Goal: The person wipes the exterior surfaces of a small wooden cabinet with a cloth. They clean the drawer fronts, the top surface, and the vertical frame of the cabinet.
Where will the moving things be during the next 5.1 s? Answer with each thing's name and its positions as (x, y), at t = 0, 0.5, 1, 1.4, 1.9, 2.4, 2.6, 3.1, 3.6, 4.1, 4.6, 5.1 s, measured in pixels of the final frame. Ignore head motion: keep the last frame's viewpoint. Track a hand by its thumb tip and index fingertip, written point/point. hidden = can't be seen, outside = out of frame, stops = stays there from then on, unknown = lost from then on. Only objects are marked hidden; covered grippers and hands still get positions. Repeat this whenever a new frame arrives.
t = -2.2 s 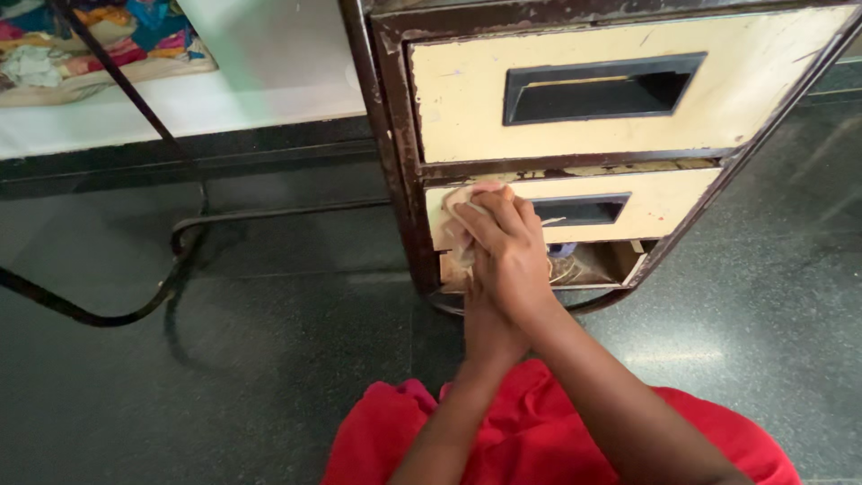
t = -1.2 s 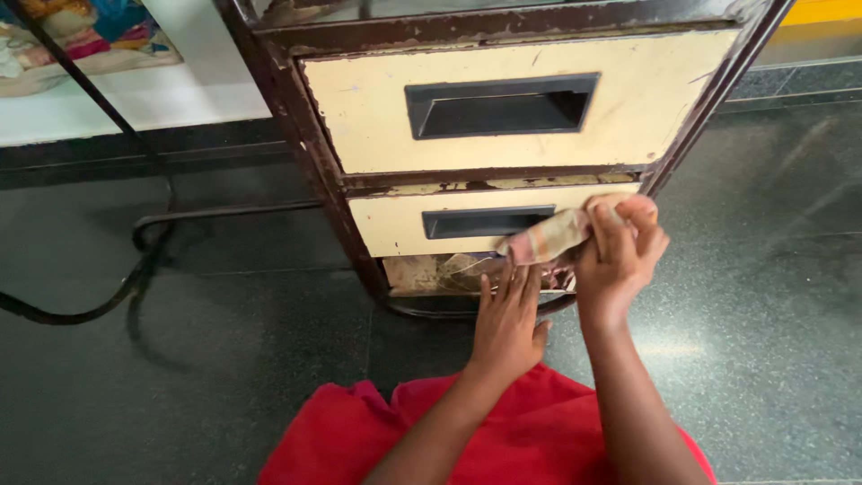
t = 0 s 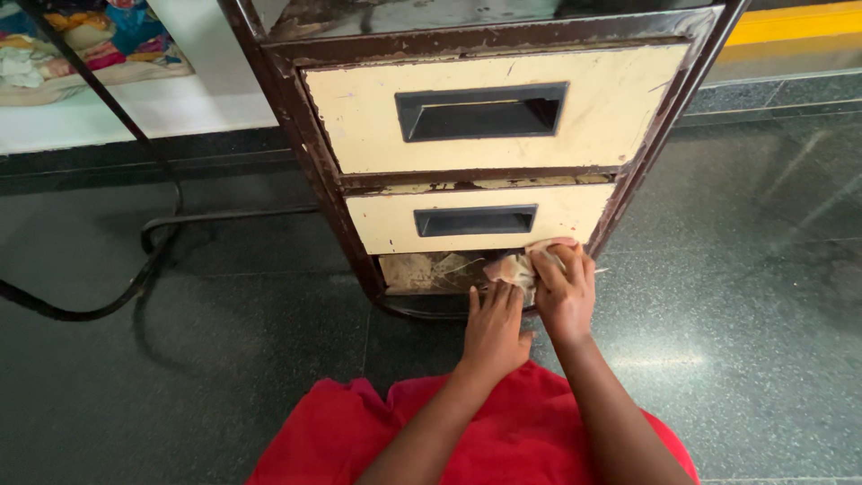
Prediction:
beige and pink cleaning cloth: (525, 265) (572, 225) (565, 244) (513, 247) (407, 256) (347, 267) (397, 267) (430, 265) (304, 199) (370, 265) (319, 203) (239, 65)
left hand: (529, 330)/(518, 286) (564, 333)/(550, 258) (559, 340)/(548, 269) (524, 336)/(507, 264) (427, 325)/(398, 274) (401, 315)/(368, 268) (443, 337)/(410, 280) (463, 352)/(440, 292) (385, 292)/(325, 250) (406, 306)/(382, 268) (376, 287)/(315, 240) (380, 295)/(326, 243)
right hand: (540, 266)/(536, 253) (599, 218)/(612, 194) (591, 245)/(597, 221) (530, 246)/(541, 228) (431, 259)/(430, 242) (363, 270)/(354, 254) (417, 271)/(408, 258) (449, 261)/(441, 250) (314, 201)/(299, 172) (347, 280)/(338, 250) (323, 210)/(309, 175) (246, 9)/outside

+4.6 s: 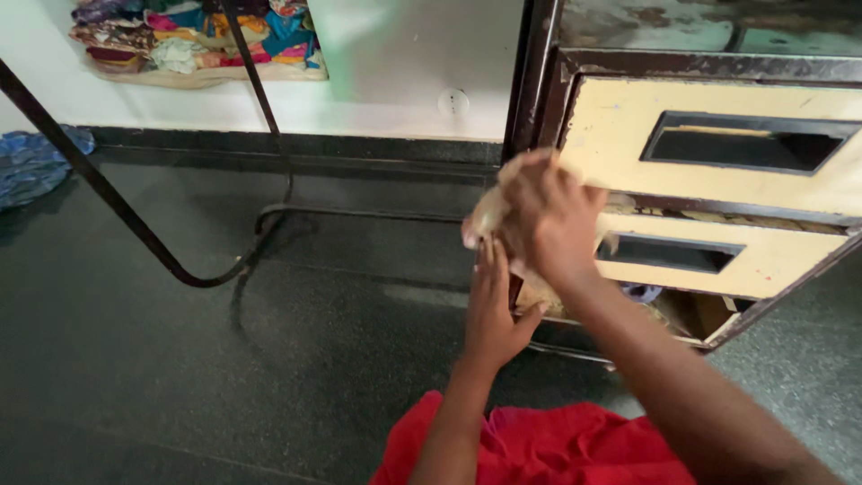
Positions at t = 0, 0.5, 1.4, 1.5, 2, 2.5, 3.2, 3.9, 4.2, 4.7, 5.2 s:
beige and pink cleaning cloth: (509, 209) (512, 66) (543, 129) (532, 182) (528, 182) (525, 210) (521, 240) (509, 282) (495, 280) (517, 303) (505, 278)
left hand: (546, 302)/(494, 244) (547, 310)/(508, 249) (543, 310)/(498, 251) (535, 309)/(483, 254) (539, 314)/(484, 259) (538, 313)/(485, 257) (535, 311)/(494, 270) (523, 318)/(506, 294) (511, 310)/(482, 277) (534, 348)/(518, 331) (507, 302)/(497, 288)
right hand: (508, 216)/(510, 181) (541, 17)/outside (513, 155)/(502, 97) (502, 220)/(499, 159) (511, 211)/(495, 167) unknown

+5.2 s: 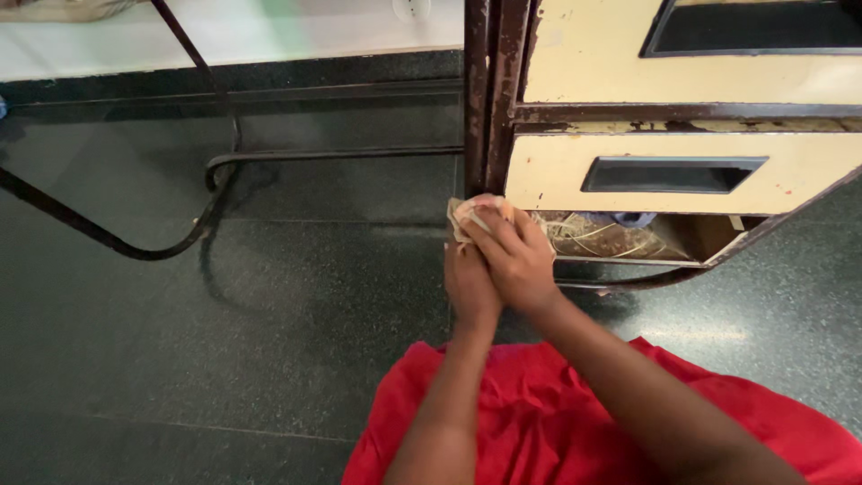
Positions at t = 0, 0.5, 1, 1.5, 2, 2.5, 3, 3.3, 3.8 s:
beige and pink cleaning cloth: (485, 218) (493, 242) (469, 196) (491, 247) (477, 225) (500, 254) (474, 246) (491, 260) (458, 236)
left hand: (491, 244)/(479, 229) (476, 268)/(470, 268) (454, 226)/(437, 199) (469, 254)/(465, 246) (457, 235)/(452, 202) (467, 263)/(466, 261) (450, 246)/(454, 230) (461, 262)/(464, 258) (432, 225)/(445, 223)
right hand: (479, 246)/(468, 222) (471, 269)/(459, 244) (462, 230)/(456, 201) (467, 265)/(459, 240) (466, 257)/(458, 228) (473, 285)/(460, 255) (472, 284)/(456, 252) (474, 295)/(460, 267) (455, 285)/(444, 257)

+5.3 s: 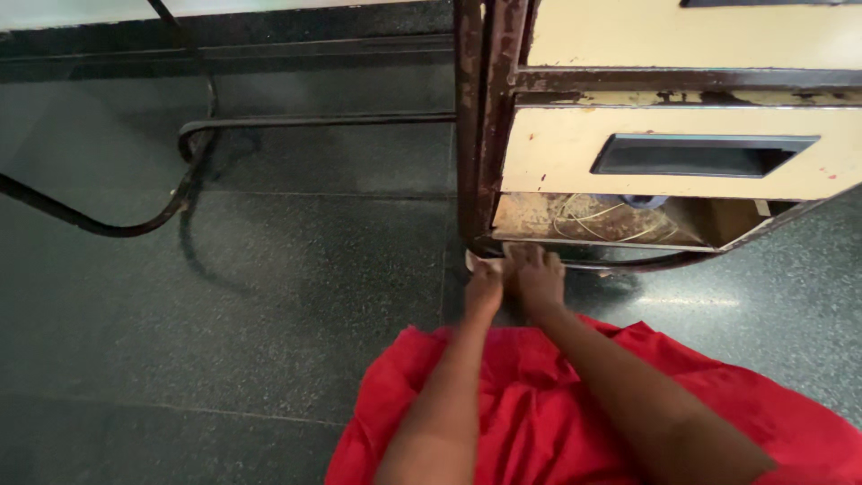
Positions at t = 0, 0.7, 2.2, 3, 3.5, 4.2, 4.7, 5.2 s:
beige and pink cleaning cloth: (493, 261) (473, 242) (601, 277) (575, 280) (658, 278) (628, 276) (724, 262) (823, 225)
left hand: (493, 262)/(487, 260) (481, 245)/(454, 225) (558, 328)/(544, 278) (564, 334)/(550, 280) (573, 370)/(571, 309) (627, 359)/(617, 302) (720, 324)/(674, 270) (748, 323)/(753, 251)
right hand: (518, 272)/(513, 247) (483, 276)/(479, 246) (606, 275)/(616, 250) (595, 278)/(592, 254) (706, 266)/(722, 255) (684, 254)/(676, 247) (784, 219)/(773, 203) (820, 219)/(850, 199)

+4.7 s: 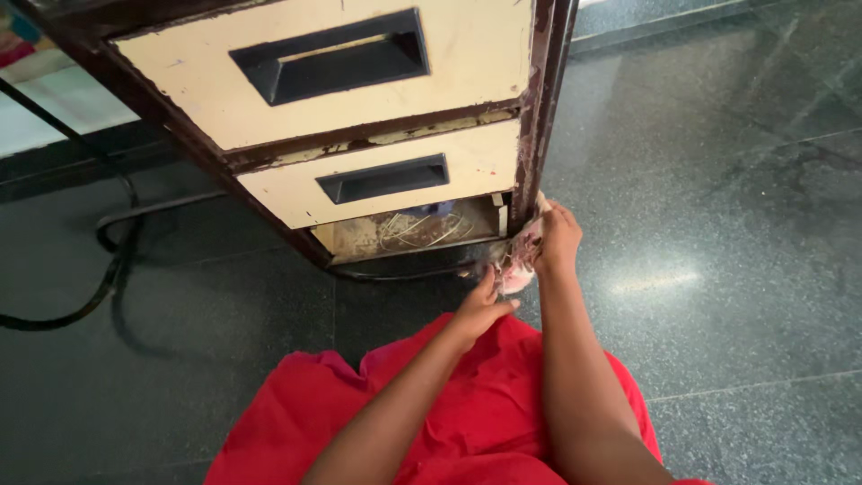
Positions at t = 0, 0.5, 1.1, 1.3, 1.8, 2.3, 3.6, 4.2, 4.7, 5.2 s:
beige and pink cleaning cloth: (521, 252) (523, 215) (523, 234) (531, 204) (537, 88) (547, 61) (532, 183) outside outside outside
left hand: (518, 304)/(493, 266) (519, 299)/(518, 241) (525, 304)/(520, 254) (531, 294)/(516, 235) (550, 222)/(530, 146) (537, 221)/(510, 146) (556, 256)/(524, 199) (520, 250)/(488, 192) (491, 259)/(457, 201) (463, 266)/(429, 206)
right hand: (551, 210)/(546, 198) (521, 211)/(532, 193) (523, 226)/(530, 216) (530, 202)/(540, 187) (558, 62)/(571, 28) (570, 25)/outside (564, 124)/(554, 124) outside outside outside

